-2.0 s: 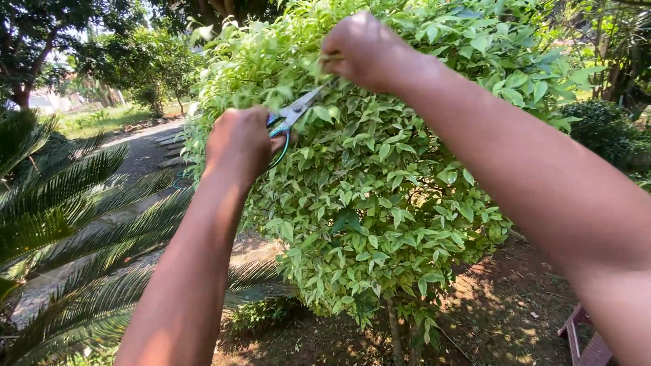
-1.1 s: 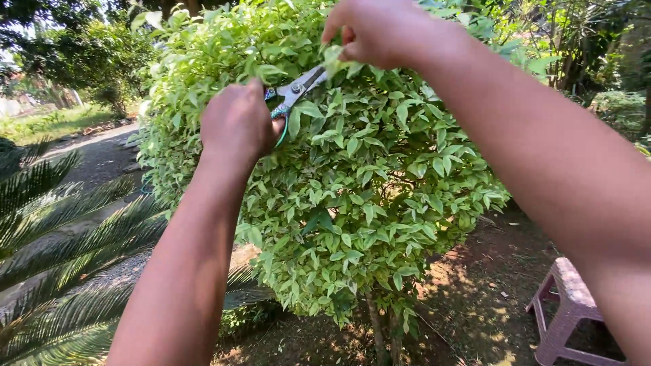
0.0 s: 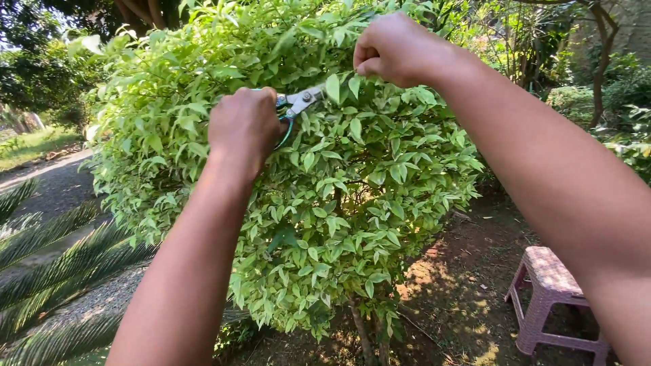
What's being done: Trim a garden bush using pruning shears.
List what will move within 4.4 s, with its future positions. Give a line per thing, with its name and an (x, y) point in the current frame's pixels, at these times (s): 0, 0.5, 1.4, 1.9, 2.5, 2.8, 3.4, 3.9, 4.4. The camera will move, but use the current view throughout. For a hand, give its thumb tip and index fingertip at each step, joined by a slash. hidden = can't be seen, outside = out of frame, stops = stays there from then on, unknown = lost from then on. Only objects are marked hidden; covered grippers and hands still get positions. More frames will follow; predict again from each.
pruning shears with teal loop handles: (296, 103) (309, 102) (292, 87) (237, 85) (261, 83) (178, 111) (169, 111) (152, 123) (132, 126)
left hand: (282, 119)/(264, 110) (290, 112)/(279, 109) (290, 109)/(255, 108) (250, 115)/(187, 77) (258, 102)/(228, 89) (189, 142)/(131, 106) (178, 141)/(120, 115) (175, 152)/(106, 120) (147, 153)/(80, 124)
right hand: (364, 74)/(363, 68) (363, 70)/(362, 63) (347, 33)/(343, 32) (294, 34)/(289, 21) (296, 44)/(301, 39) (248, 59)/(239, 33) (204, 60)/(198, 57) (246, 88)/(258, 81) (220, 72)/(232, 64)

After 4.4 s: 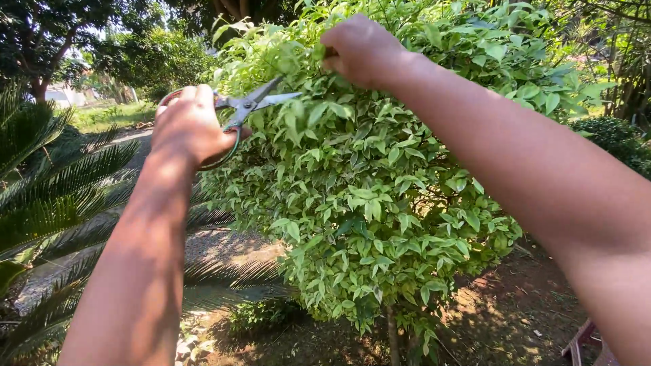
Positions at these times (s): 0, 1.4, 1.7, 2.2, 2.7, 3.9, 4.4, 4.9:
pruning shears with teal loop handles: (242, 107) (277, 89) (287, 86) (315, 77) (292, 71) (330, 40) (345, 60) (263, 58)
left hand: (250, 131)/(205, 100) (280, 114)/(263, 97) (289, 115)/(252, 85) (313, 98)/(294, 86) (288, 98)/(259, 68) (342, 72)/(293, 42) (337, 75)/(322, 59) (272, 88)/(232, 57)
right hand: (323, 67)/(334, 61) (388, 44)/(381, 22) (343, 53)/(335, 30) (355, 34)/(353, 28) (414, 37)/(410, 18) outside (394, 35)/(393, 28) (406, 78)/(404, 67)

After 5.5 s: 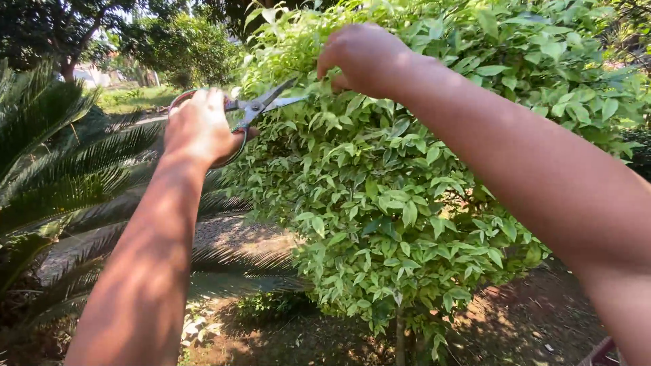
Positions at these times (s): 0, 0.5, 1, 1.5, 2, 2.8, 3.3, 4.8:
pruning shears with teal loop handles: (250, 110) (297, 111) (270, 150) (307, 133) (310, 127) (282, 159) (305, 180) (305, 282)
left hand: (258, 133)/(216, 96) (293, 133)/(270, 118) (276, 170)/(243, 146) (311, 154)/(278, 130) (314, 151)/(278, 124) (289, 180)/(257, 150) (297, 198)/(290, 182) (301, 311)/(281, 285)
right hand: (336, 90)/(321, 76) (336, 83)/(331, 81) (393, 187)/(389, 174) (335, 108)/(329, 105) (346, 95)/(342, 91) (349, 151)/(339, 135) (362, 154)/(353, 157) (403, 289)/(407, 264)

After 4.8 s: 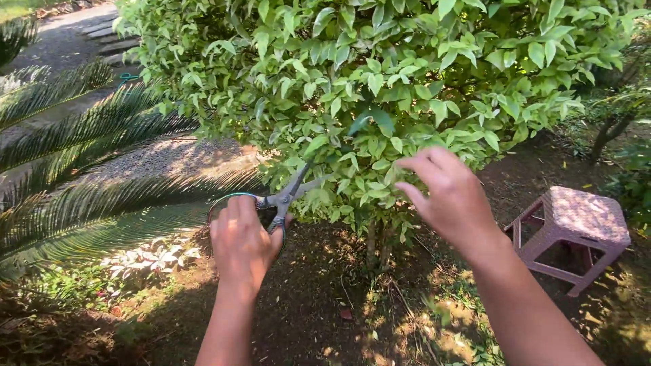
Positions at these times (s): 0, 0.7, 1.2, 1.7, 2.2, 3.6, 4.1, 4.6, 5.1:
pruning shears with teal loop handles: (281, 201) (286, 211) (330, 206) (292, 229) (295, 206) (344, 144) (351, 135) (337, 155) (325, 182)
left hand: (282, 230)/(254, 208) (291, 226)/(264, 216) (323, 230)/(306, 207) (303, 241)/(277, 232) (295, 226)/(274, 206) (332, 164)/(317, 149) (344, 161)/(318, 136) (332, 178)/(310, 162) (316, 202)/(293, 182)
right hand: (394, 192)/(397, 166) (356, 198)/(351, 175) (375, 207)/(371, 202) (342, 197)/(342, 188) (328, 201)/(319, 197) (398, 145)/(391, 139) (417, 112)/(418, 106) (428, 172)/(426, 160) (394, 168)/(391, 165)

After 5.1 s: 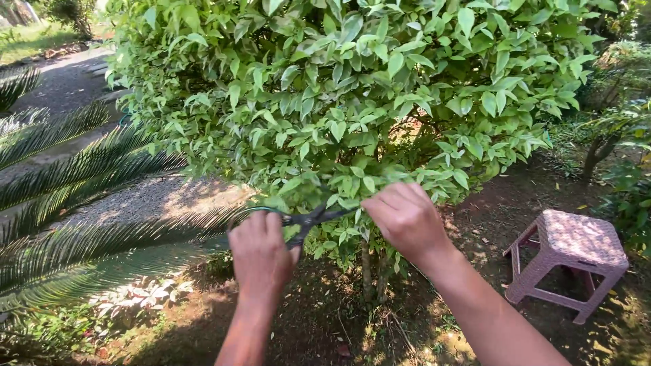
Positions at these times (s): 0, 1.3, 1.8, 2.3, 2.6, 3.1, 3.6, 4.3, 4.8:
pruning shears with teal loop handles: (306, 221) (347, 215) (371, 212) (354, 202) (375, 181) (404, 172) (299, 157) (318, 148) (252, 111)
left hand: (297, 240)/(273, 222) (336, 236)/(321, 217) (360, 237)/(342, 213) (354, 229)/(329, 209) (365, 208)/(342, 182) (394, 196)/(374, 182) (300, 185)/(269, 169) (313, 176)/(281, 153) (249, 150)/(210, 114)
right hand: (370, 207)/(367, 205) (413, 230)/(413, 228) (435, 194)/(433, 189) (457, 146)/(457, 136) (459, 145)/(460, 141) (479, 152)/(477, 145) (408, 118)/(411, 87) (418, 115)/(422, 103) (335, 76)/(322, 16)

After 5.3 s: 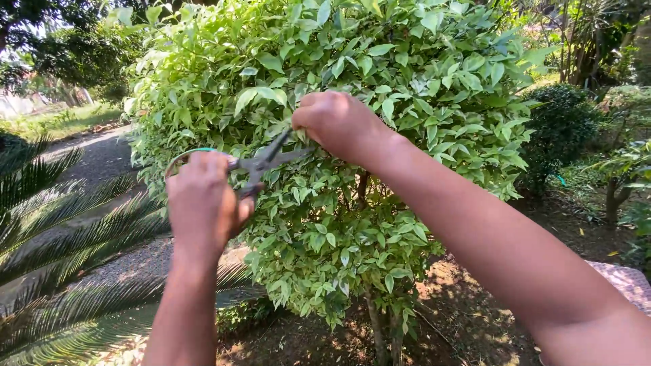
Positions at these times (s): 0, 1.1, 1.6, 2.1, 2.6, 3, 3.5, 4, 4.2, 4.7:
pruning shears with teal loop handles: (255, 166) (304, 128) (265, 140) (219, 141) (243, 122) (238, 115) (281, 117) (284, 141) (321, 129) (332, 133)
green leafy sprig: hidden (350, 94) (431, 154) hidden hidden hidden hidden hidden hidden hidden
left hand: (253, 192)/(221, 168) (297, 157)/(264, 126) (269, 164)/(231, 148) (230, 164)/(182, 147) (237, 139)/(217, 130) (242, 143)/(200, 114) (276, 133)/(254, 120) (272, 167)/(248, 131) (305, 158)/(282, 127) (325, 162)/(292, 130)
right hand: (299, 124)/(296, 128) (352, 93)/(343, 87) (421, 134)/(419, 119) (268, 101)/(260, 77) (311, 101)/(303, 106) (348, 82)/(336, 52) (352, 63)/(354, 55) (380, 113)/(378, 109) (374, 105)/(375, 110) (431, 98)/(423, 93)

